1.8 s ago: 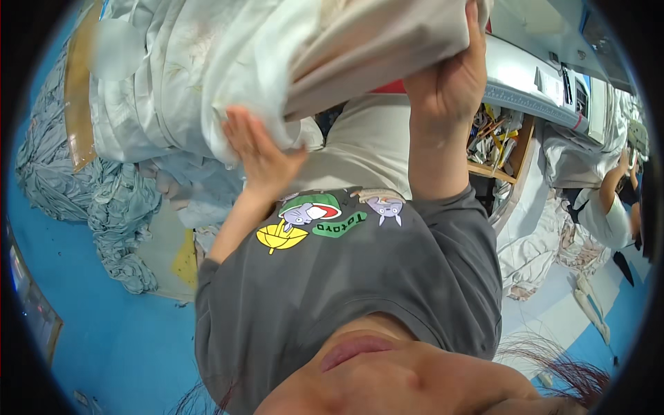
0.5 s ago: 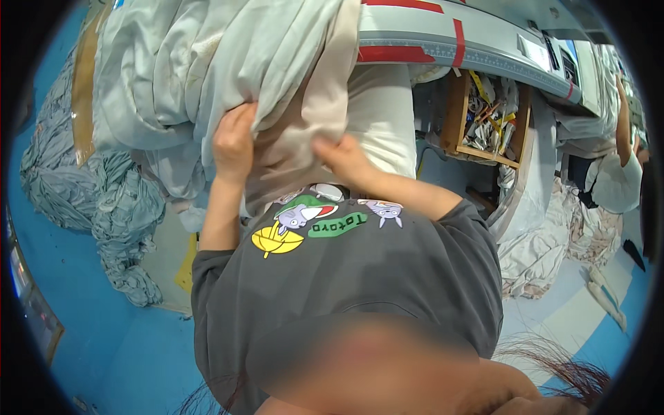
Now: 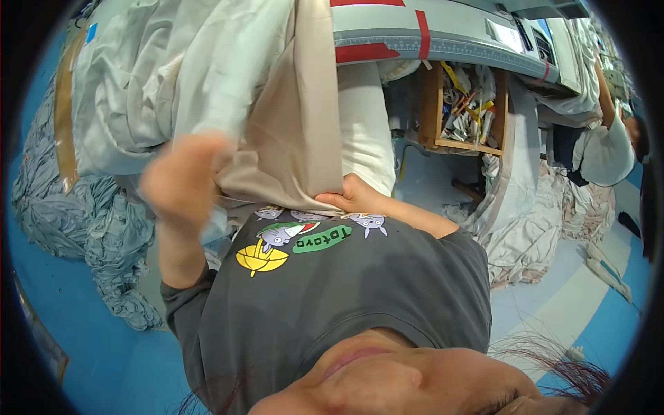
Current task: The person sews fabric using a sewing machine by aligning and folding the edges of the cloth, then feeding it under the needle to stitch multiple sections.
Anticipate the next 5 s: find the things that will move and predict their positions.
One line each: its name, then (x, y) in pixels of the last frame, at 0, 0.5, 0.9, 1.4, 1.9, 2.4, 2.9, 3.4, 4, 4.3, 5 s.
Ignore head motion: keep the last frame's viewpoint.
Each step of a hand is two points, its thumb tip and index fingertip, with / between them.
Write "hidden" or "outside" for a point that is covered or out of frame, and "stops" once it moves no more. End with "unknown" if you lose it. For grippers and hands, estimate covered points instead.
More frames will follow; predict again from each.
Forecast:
large white and beige fabric: (223, 93) (237, 83) (229, 70) (251, 24) (237, 2) (230, 12) (233, 31) (208, 57) (194, 78) (208, 92) (226, 75)
left hand: (212, 149)/(218, 136) (337, 172)/(327, 170) (333, 152)/(324, 148) outside outside outside outside (279, 120)/(261, 99) (240, 74)/(244, 71) (168, 46)/(175, 47) (330, 152)/(321, 151)
right hand: (317, 199)/(318, 197) (319, 155)/(308, 147) (340, 120)/(326, 109) (338, 113)/(327, 109) (322, 64)/(313, 66) (300, 29)/(296, 32) (313, 14)/(313, 10) outside (249, 134)/(248, 124) (300, 186)/(292, 181) (351, 124)/(341, 102)

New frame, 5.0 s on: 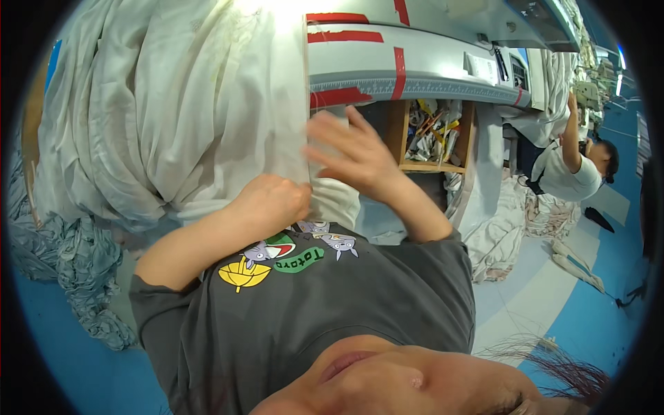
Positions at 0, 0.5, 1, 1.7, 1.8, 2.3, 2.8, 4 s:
large white and beige fabric: (192, 114) (222, 55) (226, 27) (221, 11) (216, 13) (180, 67) (177, 100) (186, 103)
left hand: (300, 198)/(291, 197) outside outside unknown
right hand: (322, 170)/(312, 149) (315, 159)/(306, 155) (310, 119)/(302, 118) (301, 40)/(295, 43) (301, 40)/(294, 42) (300, 26)/(290, 17) (312, 100)/(273, 99) (298, 197)/(304, 194)

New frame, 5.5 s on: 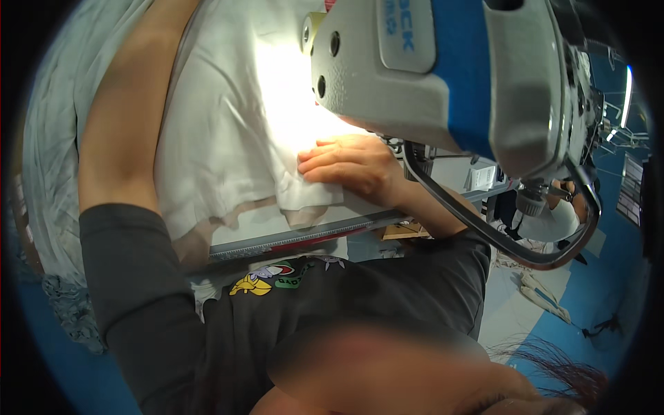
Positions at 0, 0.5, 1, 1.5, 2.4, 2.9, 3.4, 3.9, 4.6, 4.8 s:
large white and beige fabric: (192, 124) (155, 143) (160, 123) (157, 108) (145, 106) (148, 164) (162, 199) (199, 250) (247, 230) (242, 213)
left hand: outside (243, 206)/(236, 144) (283, 185)/(310, 136) (268, 145)/(287, 112) (272, 133)/(277, 101) (193, 92)/(188, 45) (124, 195)/(101, 156) (228, 175)/(249, 139) (295, 140)/(318, 127) (274, 124)/(297, 110)
right hand: (324, 177)/(314, 177) (335, 171)/(318, 161) (327, 164)/(315, 147) (325, 147)/(310, 128) (342, 135)/(332, 124) (309, 225)/(306, 221) (220, 312)/(205, 272) (353, 207)/(351, 197) (375, 143)/(374, 134) (380, 108)/(383, 103)

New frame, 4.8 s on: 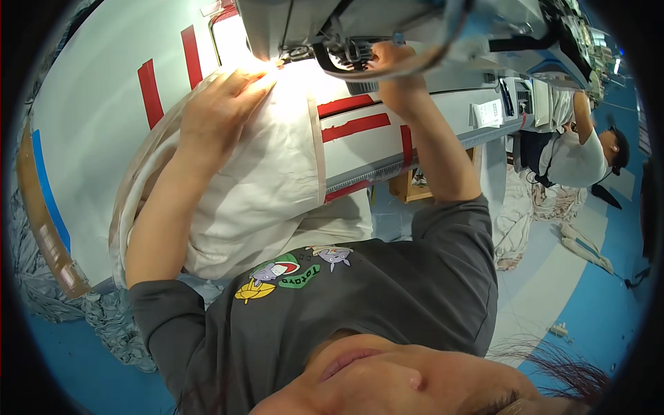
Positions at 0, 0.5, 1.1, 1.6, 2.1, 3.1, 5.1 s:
large white and beige fabric: (239, 187) (247, 180) (242, 178) (233, 180) (229, 231) (250, 177) (203, 159)
left hand: (250, 99)/(267, 81) (262, 96)/(274, 79) (254, 93)/(268, 76) (245, 103)/(255, 80) (184, 181)/(166, 144) (221, 36)/(213, 23) (152, 47)/(124, 10)
right hand: (350, 60)/(354, 55) (312, 123)/(326, 103) (320, 89)/(315, 73) (335, 71)/(336, 61) (284, 294)/(265, 278) (324, 238)/(313, 238) (312, 200)/(298, 198)

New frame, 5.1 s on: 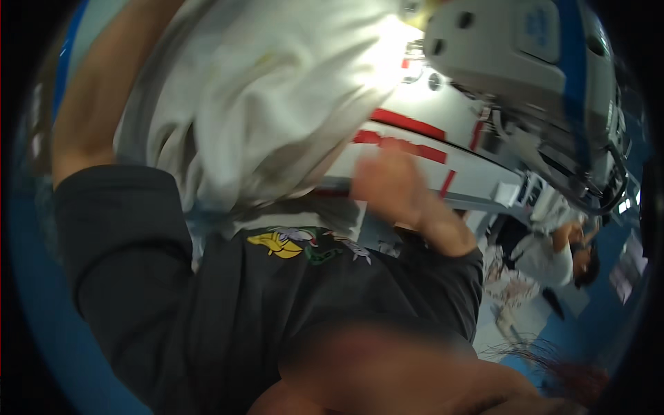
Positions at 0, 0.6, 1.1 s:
large white and beige fabric: (254, 104) (114, 207) (98, 302)
right hand: (350, 203)/(343, 197) (74, 368)/(53, 339) unknown

